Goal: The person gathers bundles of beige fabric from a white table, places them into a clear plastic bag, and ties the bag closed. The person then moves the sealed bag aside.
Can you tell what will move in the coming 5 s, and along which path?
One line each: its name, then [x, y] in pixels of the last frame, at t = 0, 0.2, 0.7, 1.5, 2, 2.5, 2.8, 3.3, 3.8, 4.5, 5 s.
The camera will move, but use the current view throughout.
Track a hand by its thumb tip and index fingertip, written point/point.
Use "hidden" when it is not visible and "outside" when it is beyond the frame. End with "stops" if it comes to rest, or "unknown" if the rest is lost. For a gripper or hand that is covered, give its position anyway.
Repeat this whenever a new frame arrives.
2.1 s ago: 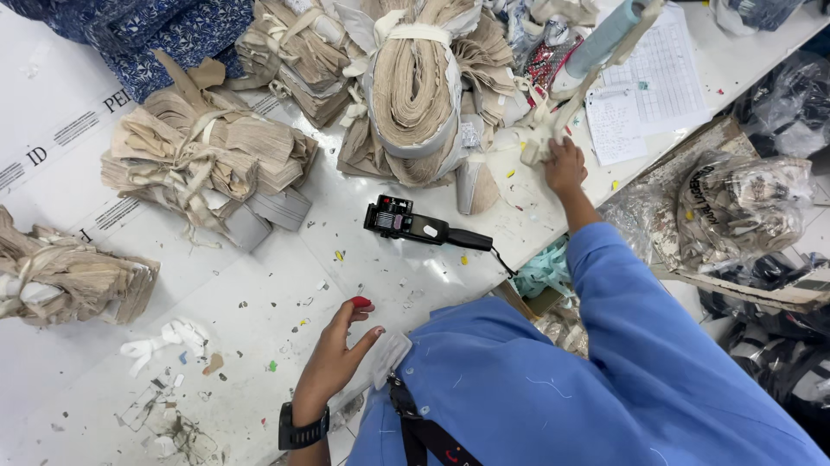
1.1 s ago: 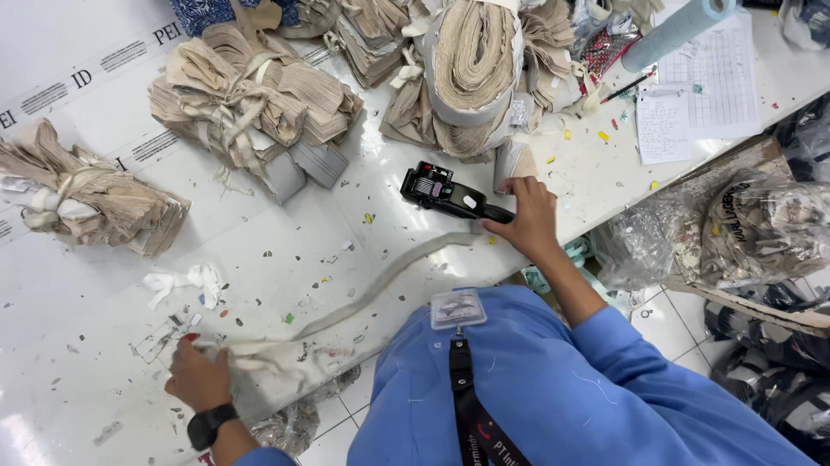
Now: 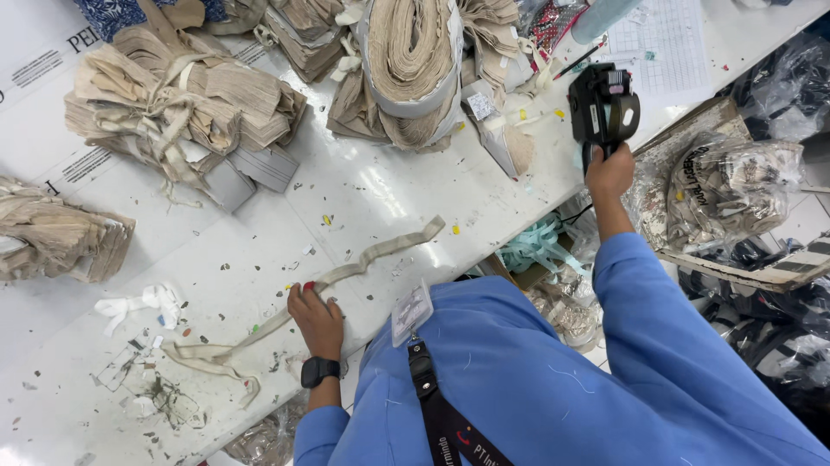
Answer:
long beige fabric strip: [311, 290] [323, 294] [286, 286] [260, 323] stops
black label gun: [603, 111] [596, 84] stops
rolled beige fabric bundle with grey paper: [410, 49] [410, 49] [410, 49] [415, 35] [323, 210] [307, 280] [295, 282] [286, 279] [291, 282] [287, 286] [284, 284]
rolled beige fabric bundle with lined paper: [415, 129] [415, 129] [415, 129] [415, 129] [415, 129] [415, 129] [415, 129] [393, 63] [377, 157] [317, 273] [318, 270]
left hand: [330, 309]/[313, 295] [321, 306]/[319, 301] [275, 324]/[266, 308] [270, 276]/[250, 263] [285, 232]/[232, 225] [305, 271]/[249, 278] [307, 266]/[254, 249] [311, 281]/[278, 292] [318, 295]/[257, 289] [315, 300]/[268, 299] [318, 298]/[276, 304]
right hand: [598, 155]/[615, 154] [594, 130]/[615, 126] [437, 216]/[434, 225] [381, 29]/outside [333, 249]/[330, 168] [336, 324]/[331, 284] [371, 219]/[357, 199] [408, 73]/[447, 33] [407, 151]/[405, 131] [329, 301]/[340, 256] [313, 270]/[318, 231]

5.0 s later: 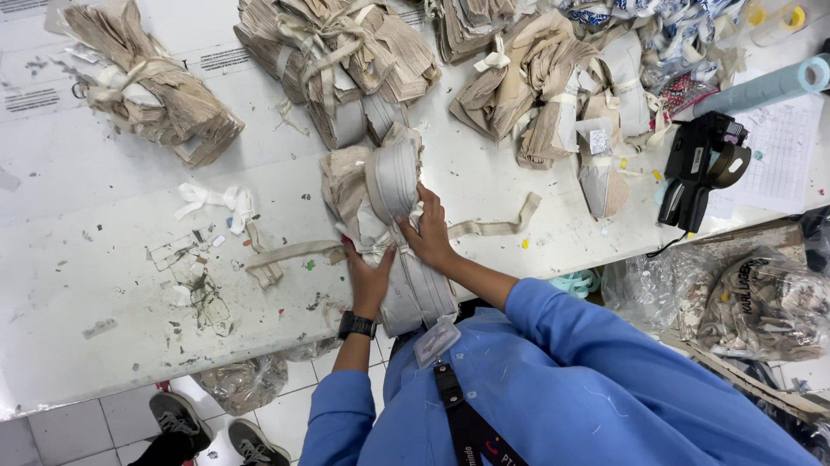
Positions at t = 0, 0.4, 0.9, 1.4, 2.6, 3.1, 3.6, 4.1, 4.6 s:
rolled beige fabric bundle with grey paper: [355, 230] [347, 215] [344, 211] [338, 176] stops
rolled beige fabric bundle with lined paper: [405, 227] [398, 213] [397, 212] [397, 145] stops
tied bundle of wide beige fabric pieces: [510, 78] [510, 78] [507, 63] [431, 150] [399, 222] [413, 210] [389, 195] [391, 189] [377, 182]
small tied beige fabric bundle: [554, 114] [554, 114] [554, 114] [554, 114] [554, 114] [567, 103] [417, 196] [416, 191] [414, 188]
beige fabric bundle with paper and tag: [607, 140] [607, 140] [607, 140] [607, 140] [607, 140] [607, 140] [607, 140] [616, 97] [636, 71]
left hand: [395, 252]/[348, 244] [440, 267]/[418, 236] [440, 262]/[419, 242] [319, 209]/[362, 224] [398, 246]/[330, 221] [448, 243]/[352, 215] [436, 237]/[348, 212] [443, 232]/[356, 215] [442, 232]/[352, 213]
right hand: [401, 225]/[418, 191] [429, 143]/[426, 128] [488, 102]/[499, 109] [439, 232]/[434, 208] [436, 289]/[433, 238] [532, 146]/[556, 109] [439, 275]/[427, 248] [596, 133]/[618, 124] [654, 91]/[649, 70]

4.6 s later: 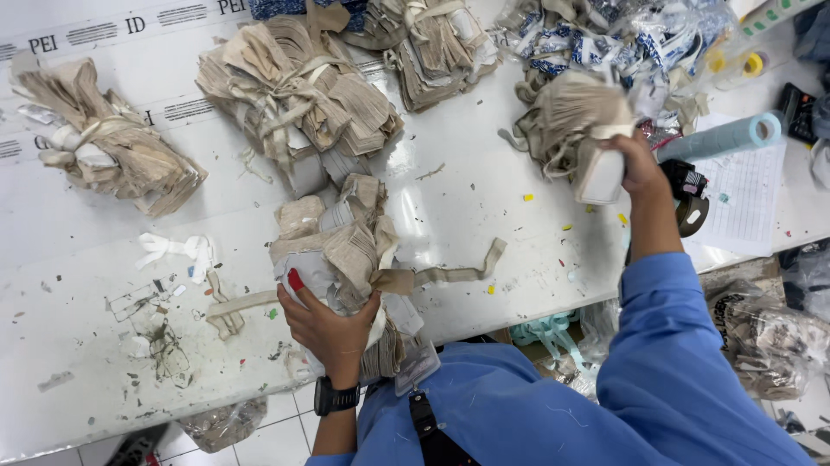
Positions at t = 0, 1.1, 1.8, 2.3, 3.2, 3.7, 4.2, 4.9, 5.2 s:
long beige fabric strip: [434, 276] [434, 276] [338, 325] [226, 365] [238, 338] [263, 349] [262, 355] [307, 349] [279, 324]
tied bundle of wide beige fabric pieces: [305, 265] [257, 316] [251, 309] [252, 353] [252, 465] stops
small tied beige fabric bundle: [357, 256] [335, 281] [337, 272] [360, 270] stops
beige fabric bundle with paper and tag: [586, 129] [299, 303] [306, 305] [315, 290] [287, 349] stops
left hand: [385, 300]/[292, 284] [329, 326]/[234, 318] [345, 333]/[255, 322] [353, 359]/[311, 320] [219, 366]/[223, 326] [263, 375]/[262, 370] [263, 338]/[279, 336] [279, 322]/[293, 327] [270, 337]/[296, 340]
right hand: [601, 151]/[597, 130] [351, 338]/[332, 310] [363, 327]/[380, 347] [213, 380]/[217, 397] [246, 357]/[258, 361] [259, 310]/[257, 335] [239, 391]/[220, 370] [318, 371]/[335, 397] [287, 353]/[283, 351]

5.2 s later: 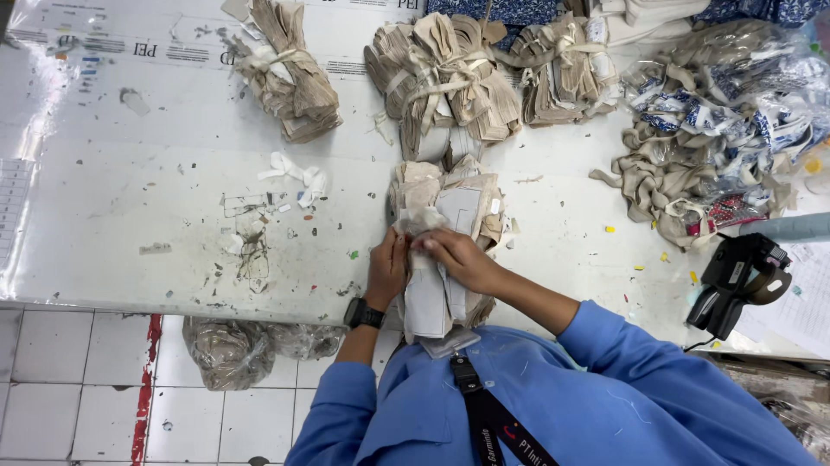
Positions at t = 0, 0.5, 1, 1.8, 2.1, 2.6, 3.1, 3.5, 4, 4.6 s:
long beige fabric strip: [418, 228] [429, 248] [420, 244] [420, 257] [394, 222] [387, 253] [332, 199] [243, 54] [255, 43] [239, 13]
rolled beige fabric bundle with grey paper: [412, 185] [412, 185] [412, 185] [386, 193] [348, 175] [354, 178] [314, 136] [258, 149] [276, 144] [257, 130]
rolled beige fabric bundle with lined paper: [464, 172] [464, 172] [464, 172] [448, 174] [409, 155] [410, 171] [371, 144] [296, 151] [310, 140] [292, 131]
tied bundle of wide beige fabric pieces: [424, 295] [424, 295] [424, 295] [390, 247] [357, 209] [356, 228] [295, 181] [218, 65] [233, 61] [216, 47]
small tied beige fabric bundle: [488, 217] [488, 217] [488, 217] [457, 229] [425, 191] [425, 220] [366, 182] [273, 50] [285, 35] [264, 15]
beige fabric bundle with paper and tag: [456, 227] [456, 227] [456, 227] [425, 232] [391, 192] [388, 223] [324, 173] [229, 23] [244, 18] outside
fan-shaped tied beige fabric bundle: [285, 71] [285, 71] [285, 71] [285, 71] [285, 71] [278, 61] [162, 78] [152, 92] stops
large tied stack of beige fabric: [444, 80] [444, 80] [444, 80] [444, 80] [444, 80] [444, 80] [444, 80] [444, 80] [435, 77] [361, 65]
left hand: [396, 243]/[411, 256] [411, 265]/[405, 259] [422, 250]/[410, 214] [422, 282]/[365, 273] [389, 240]/[349, 224] [331, 116]/[319, 62] [228, 115]/[194, 76] [246, 96]/[193, 87] [268, 107]/[214, 66] [259, 83]/[213, 75]
right hand: [427, 247]/[416, 249] [425, 255]/[416, 257] [423, 256]/[428, 260] [462, 246]/[454, 259] [436, 229]/[424, 221] [427, 250]/[435, 244] [369, 201]/[373, 193] [319, 96]/[332, 91] [466, 60]/[490, 51] [517, 49]/[549, 19]

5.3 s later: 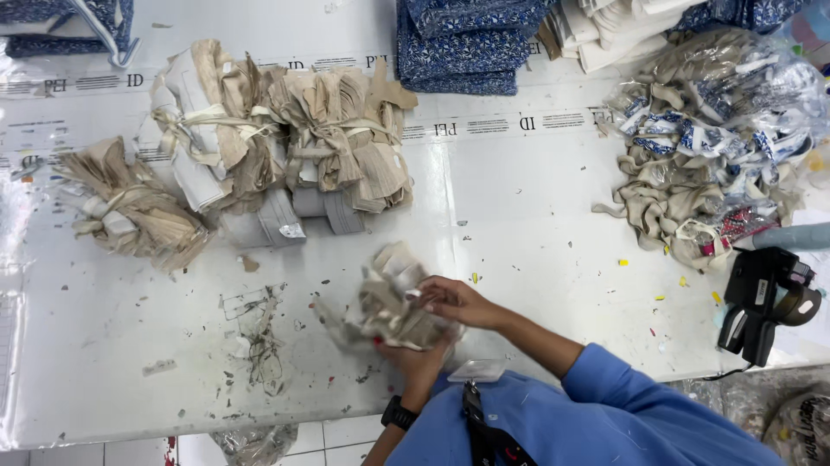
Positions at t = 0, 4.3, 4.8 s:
squat tied beige fabric bundle: [402, 304] [155, 366] [155, 366]
clear plastic bag of fabric: hidden outside [472, 371]
left hand: [456, 339]/[371, 351] outside outside
right hand: [427, 317]/[415, 301] [449, 425]/[440, 402] [486, 379]/[489, 371]

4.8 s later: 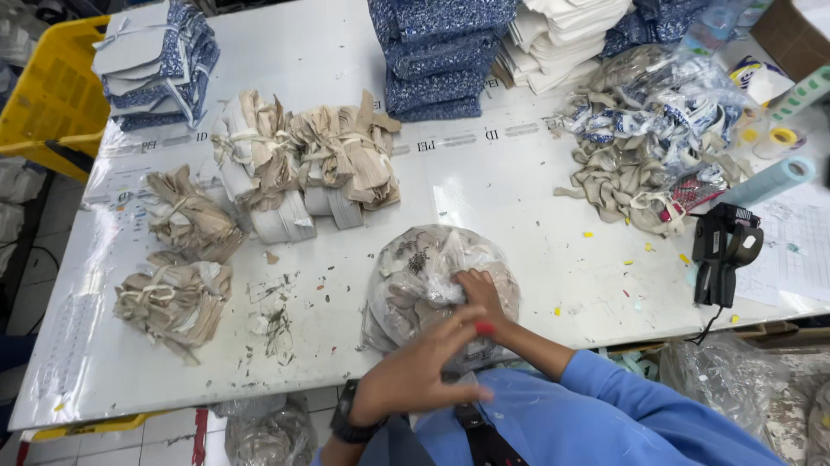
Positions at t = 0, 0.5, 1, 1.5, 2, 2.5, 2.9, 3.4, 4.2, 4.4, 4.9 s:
clear plastic bag of fabric: [441, 295] [450, 279] [442, 264] [432, 258] [434, 259] [433, 261] [433, 262] [434, 262] [427, 257] [422, 251] [427, 250]
right hand: [452, 301]/[455, 295] [446, 289]/[451, 280] [434, 239]/[447, 240] [424, 253]/[427, 240] [437, 251]/[439, 253] [439, 263]/[443, 265] [442, 262]/[434, 253] [436, 267]/[441, 271] [435, 243]/[444, 243] [428, 234]/[424, 232] [432, 237]/[432, 236]

